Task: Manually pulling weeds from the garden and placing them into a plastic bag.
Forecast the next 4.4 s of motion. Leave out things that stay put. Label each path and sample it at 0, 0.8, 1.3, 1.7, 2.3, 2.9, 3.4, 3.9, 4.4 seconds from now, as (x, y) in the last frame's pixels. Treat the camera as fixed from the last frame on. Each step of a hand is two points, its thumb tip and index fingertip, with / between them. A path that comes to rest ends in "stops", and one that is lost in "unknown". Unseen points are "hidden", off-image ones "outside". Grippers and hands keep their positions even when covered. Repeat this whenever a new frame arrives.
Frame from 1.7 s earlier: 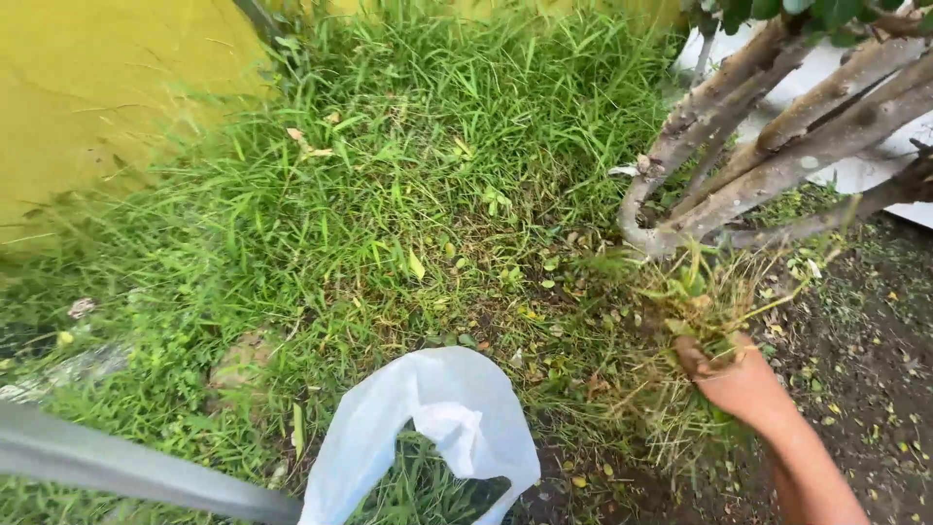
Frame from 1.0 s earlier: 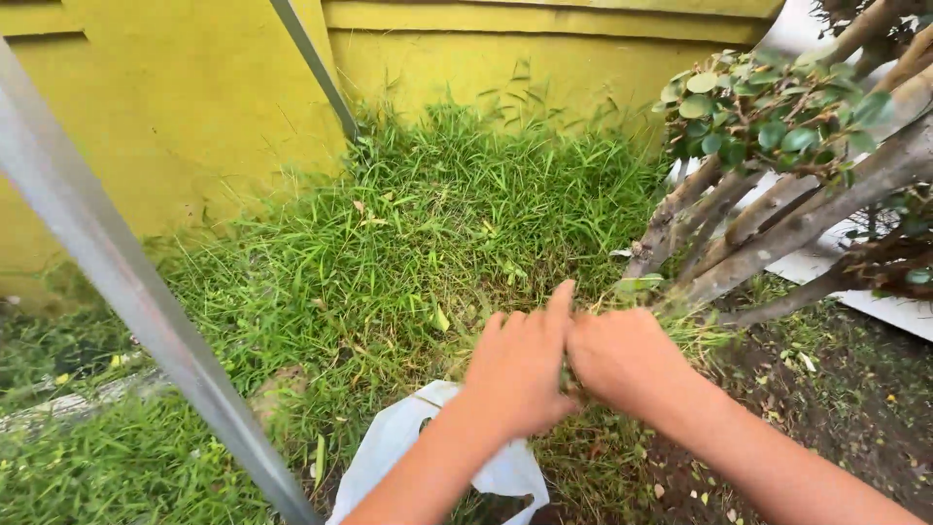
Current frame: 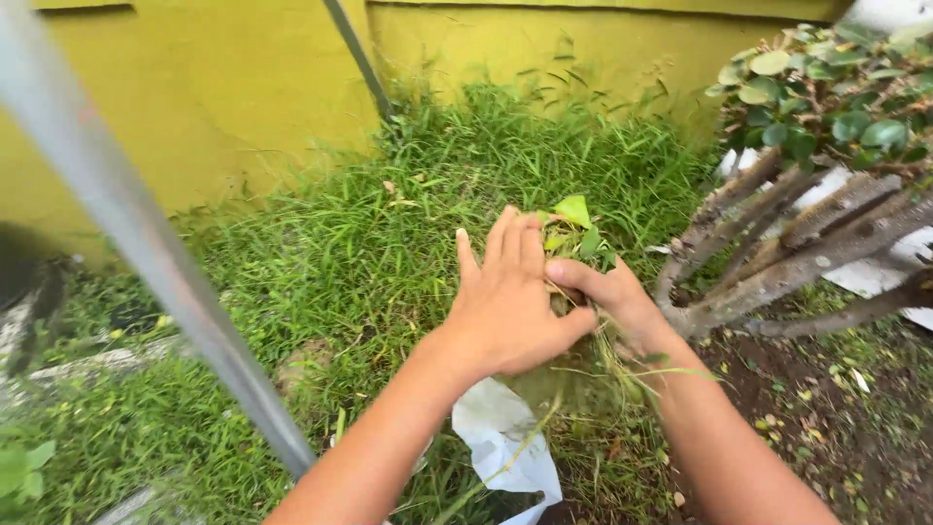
white plastic bag: (481, 452) (436, 480) (388, 507) outside outside outside outside outside outside
bunch of weeds and leaves: (571, 270) outside hidden hidden hidden hidden hidden hidden hidden
left hand: (591, 314)/(535, 215) outside outside outside outside outside outside outside outside/(404, 524)
right hand: (559, 267)/(545, 241) outside outside/(406, 521) outside (454, 445)/(454, 443) (512, 471)/(523, 476) (476, 520)/(446, 508) (495, 495)/(484, 482) outside

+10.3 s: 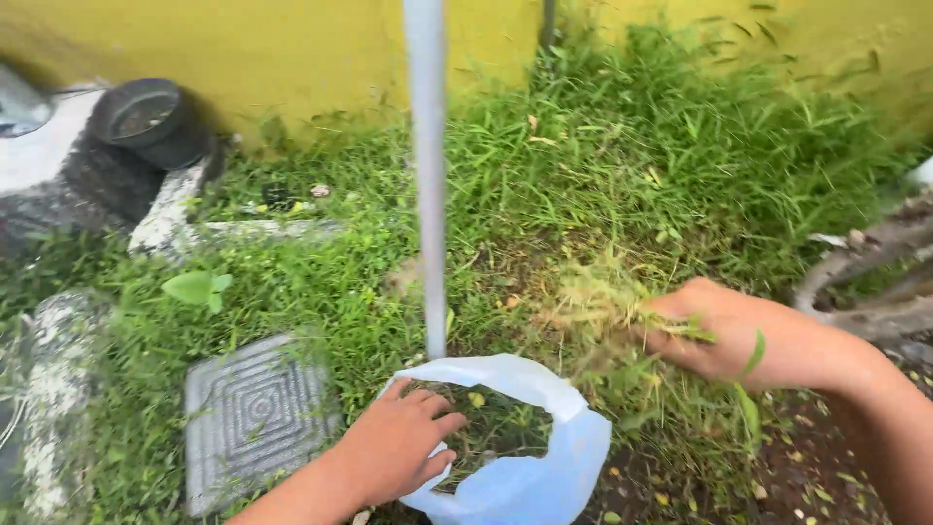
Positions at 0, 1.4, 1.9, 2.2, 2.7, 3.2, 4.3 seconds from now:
white plastic bag: (499, 440) (426, 442) (447, 430) (457, 435) (458, 436) (472, 447) (462, 446)
left hand: (446, 461)/(458, 422) outside (376, 501)/(387, 483) outside (376, 503)/(393, 487) (398, 497)/(414, 486) (494, 522)/(520, 511)
right hand: (646, 343)/(649, 338) (450, 452)/(430, 422) (476, 489)/(439, 446) (408, 469)/(411, 454) (471, 479)/(414, 447) (513, 413)/(454, 403) (550, 495)/(540, 457)

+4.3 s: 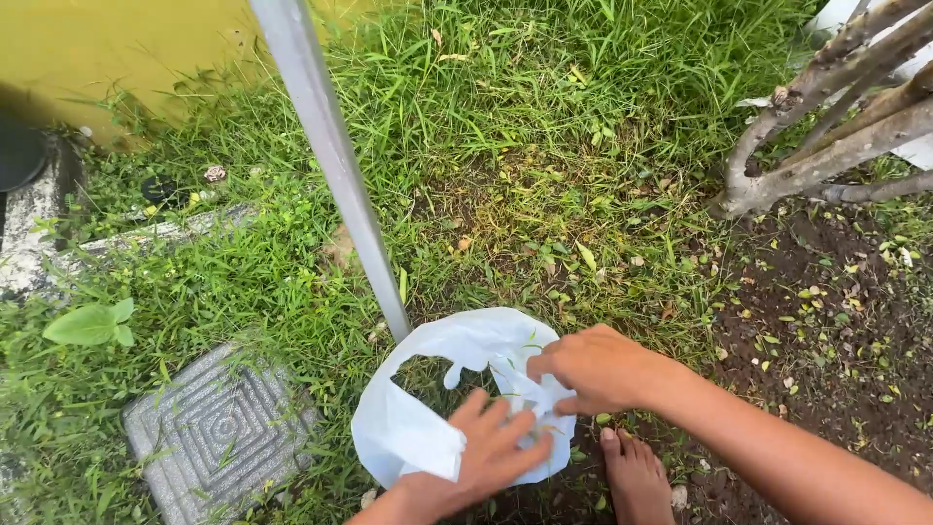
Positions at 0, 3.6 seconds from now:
left hand: (515, 457)/(537, 439) (538, 472)/(536, 453)
right hand: (562, 415)/(543, 383) (610, 209)/(605, 200)

